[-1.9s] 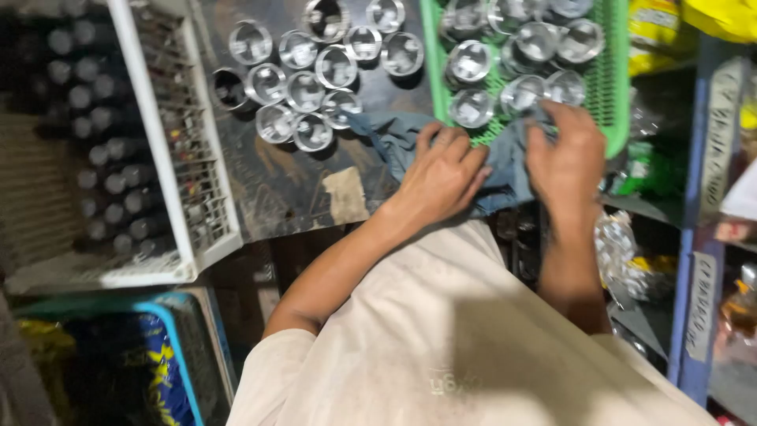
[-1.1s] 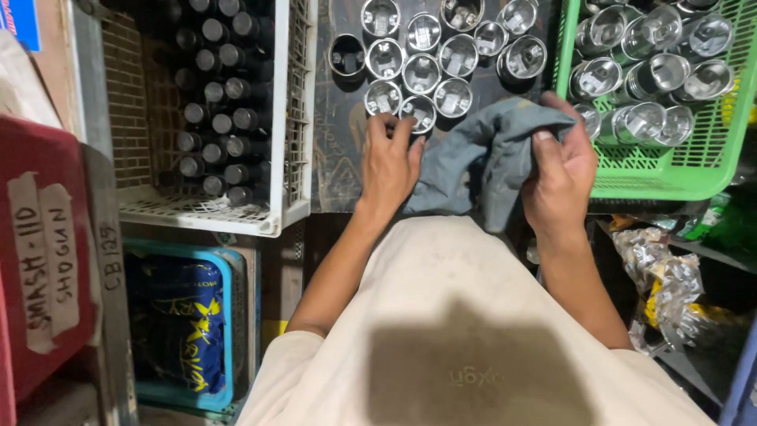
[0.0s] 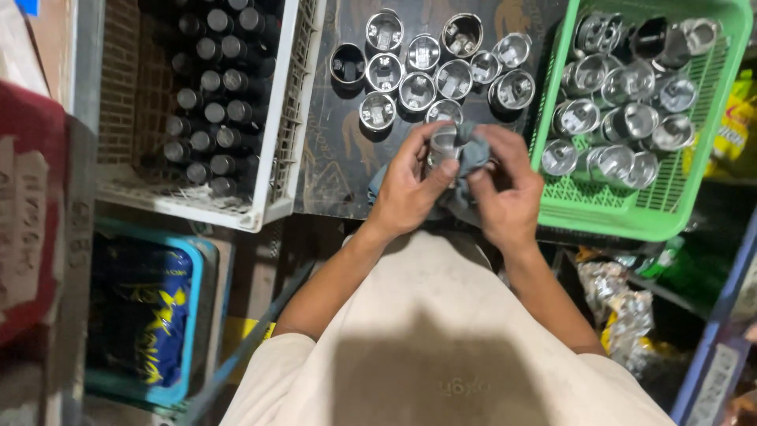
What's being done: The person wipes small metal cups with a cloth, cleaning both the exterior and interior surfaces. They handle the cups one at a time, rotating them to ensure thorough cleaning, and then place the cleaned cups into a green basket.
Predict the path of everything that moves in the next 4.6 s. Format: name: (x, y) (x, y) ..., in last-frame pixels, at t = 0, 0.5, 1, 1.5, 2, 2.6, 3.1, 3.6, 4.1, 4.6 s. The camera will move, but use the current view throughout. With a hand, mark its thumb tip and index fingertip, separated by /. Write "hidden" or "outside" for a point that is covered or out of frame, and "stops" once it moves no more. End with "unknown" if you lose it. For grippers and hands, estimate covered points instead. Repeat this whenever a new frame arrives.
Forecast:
blue-grey cloth: (467, 166) (462, 181) (418, 188) (416, 200) (434, 183) (448, 224) (374, 242) (417, 248) (489, 217) (438, 221)
small silver metal cup (piston): (445, 146) (455, 174) (405, 177) (404, 193) (471, 183) (438, 186) (361, 191) (419, 202) (479, 196) (420, 187)
left hand: (460, 166)/(452, 117) (470, 180)/(463, 147) (414, 209)/(405, 152) (408, 236)/(407, 161) (497, 227)/(483, 147) (467, 219)/(454, 152) (374, 215)/(382, 156) (425, 186)/(441, 179) (489, 172)/(496, 162) (412, 156)/(423, 144)
right hand: (465, 171)/(474, 134) (472, 195)/(484, 179) (408, 189)/(421, 191) (420, 189)/(419, 188) (495, 167)/(485, 186) (465, 181)/(446, 174) (392, 197)/(381, 189) (437, 207)/(422, 207) (502, 187)/(501, 206) (428, 193)/(440, 200)

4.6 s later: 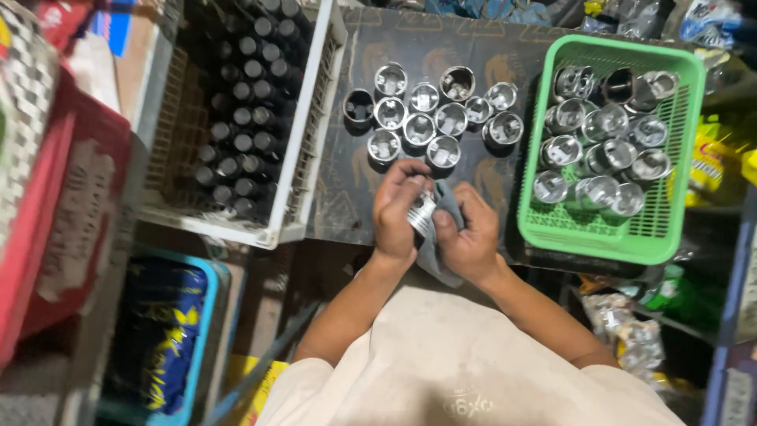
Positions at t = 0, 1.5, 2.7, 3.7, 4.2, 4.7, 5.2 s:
blue-grey cloth: (440, 237) (450, 248) (343, 255) (439, 253) (404, 250) (352, 230) (426, 203)
small silver metal cup (piston): (423, 212) (451, 192) (331, 214) (433, 217) (391, 209) (338, 185) (416, 180)
left hand: (417, 178)/(426, 169) (446, 171)/(456, 184) (294, 184)/(344, 206) (405, 188)/(440, 205) (362, 173)/(395, 198) (311, 143)/(340, 176) (407, 148)/(433, 160)
right hand: (431, 209)/(442, 219) (484, 168)/(483, 203) (366, 215)/(356, 208) (464, 199)/(442, 217) (423, 190)/(405, 202) (349, 197)/(355, 192) (424, 189)/(427, 188)

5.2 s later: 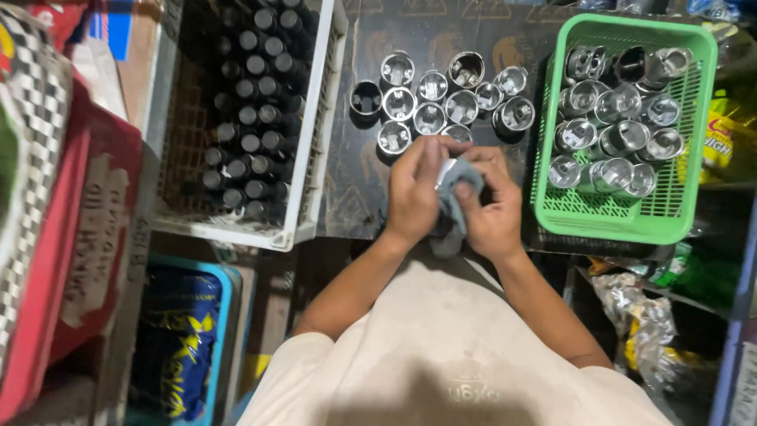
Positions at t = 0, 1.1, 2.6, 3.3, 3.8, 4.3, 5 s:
blue-grey cloth: (455, 199) (397, 216) (420, 232) (415, 187) (468, 197) (444, 215) (384, 235)
small silver metal cup (piston): (446, 175) (384, 193) (410, 189) (391, 190) (450, 179) (430, 187) (365, 198)
left hand: (436, 142)/(462, 152) (372, 162)/(399, 174) (382, 144)/(407, 177) (387, 162)/(401, 172) (442, 145)/(459, 150) (407, 166)/(428, 176) (334, 168)/(367, 184)
right hand: (454, 184)/(454, 182) (387, 202)/(394, 201) (434, 209)/(429, 199) (422, 194)/(413, 178) (467, 194)/(475, 155) (435, 206)/(432, 173) (362, 227)/(378, 178)

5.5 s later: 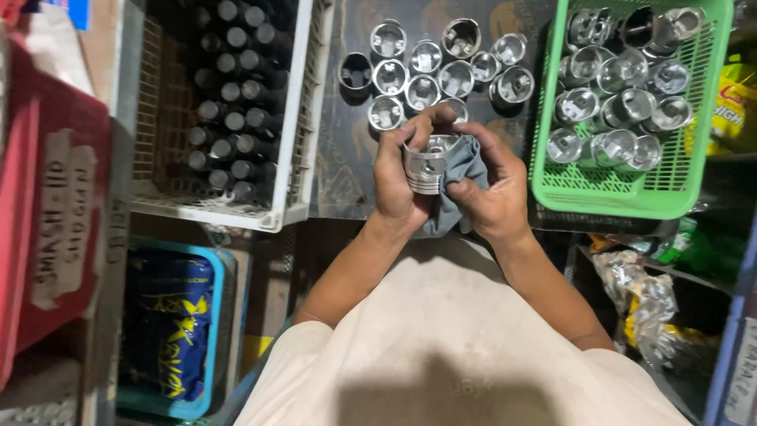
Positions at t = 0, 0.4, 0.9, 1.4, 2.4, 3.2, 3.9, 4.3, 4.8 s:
blue-grey cloth: (458, 183) (470, 211) (404, 211) (383, 188) (434, 194) (368, 213) (451, 205) (445, 212) (386, 219)
small silver metal cup (piston): (427, 164) (457, 171) (390, 178) (360, 165) (419, 161) (343, 175) (449, 175) (441, 177) (371, 180)
left hand: (409, 125)/(410, 156) (470, 149)/(460, 160) (384, 146)/(374, 160) (350, 128)/(349, 142) (421, 128)/(411, 137) (360, 156)/(372, 171) (439, 134)/(452, 156) (431, 137)/(444, 151) (364, 142)/(379, 156)
right hand: (443, 195)/(452, 130) (488, 142)/(479, 144) (423, 141)/(416, 155) (373, 181)/(388, 158) (428, 164)/(440, 154) (392, 160)/(387, 176) (454, 176)/(460, 164) (449, 182)/(452, 168) (398, 163)/(392, 167)

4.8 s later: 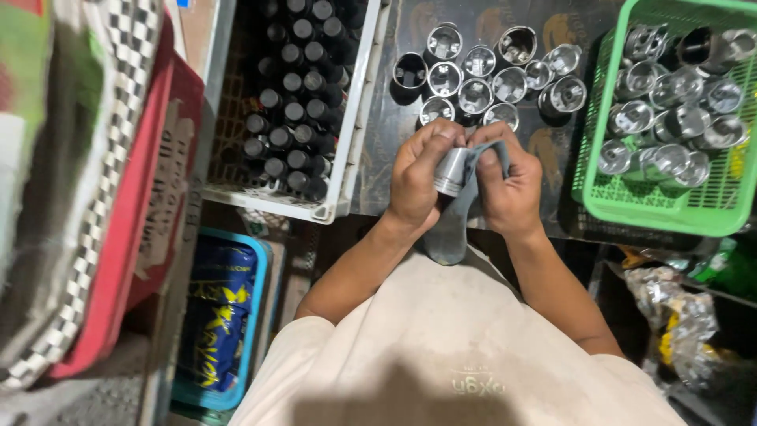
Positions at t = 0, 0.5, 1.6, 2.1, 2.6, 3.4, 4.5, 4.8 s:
blue-grey cloth: (459, 211) (467, 197) (500, 175) (445, 200) (509, 193) (539, 191) (535, 170) (574, 153)
small silver metal cup (piston): (451, 170) (459, 159) (485, 148) (429, 174) (496, 172) (518, 163) (517, 126) (558, 120)
left hand: (449, 131)/(460, 147) (459, 117)/(478, 130) (463, 101)/(483, 134) (423, 125)/(437, 157) (499, 127)/(505, 160) (506, 111)/(531, 138) (494, 94)/(524, 86) (535, 97)/(561, 84)
right hand: (480, 155)/(467, 161) (490, 147)/(484, 150) (507, 145)/(506, 150) (459, 161)/(463, 179) (516, 168)/(521, 179) (537, 175)/(532, 158) (548, 137)/(556, 128) (580, 157)/(575, 131)

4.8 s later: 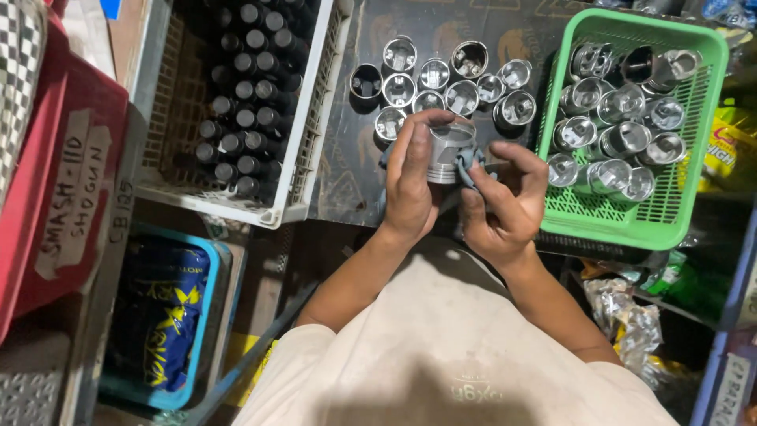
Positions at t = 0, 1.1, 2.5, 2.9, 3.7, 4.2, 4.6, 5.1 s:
blue-grey cloth: (464, 183) (362, 213) (414, 219) (390, 217) (481, 210) (438, 221) (433, 218) (500, 227)
small silver metal cup (piston): (448, 151) (339, 160) (381, 173) (356, 162) (470, 162) (424, 166) (419, 184) (505, 177)
left hand: (421, 129)/(453, 116) (335, 152)/(348, 127) (400, 213)/(376, 151) (374, 202)/(351, 143) (487, 200)/(457, 155) (420, 185)/(416, 165) (404, 185)/(390, 195) (501, 193)/(497, 176)
right hand: (468, 188)/(465, 162) (381, 170)/(368, 163) (436, 163)/(456, 146) (399, 179)/(405, 167) (497, 178)/(494, 166) (431, 184)/(453, 172) (423, 193)/(439, 166) (533, 188)/(535, 177)

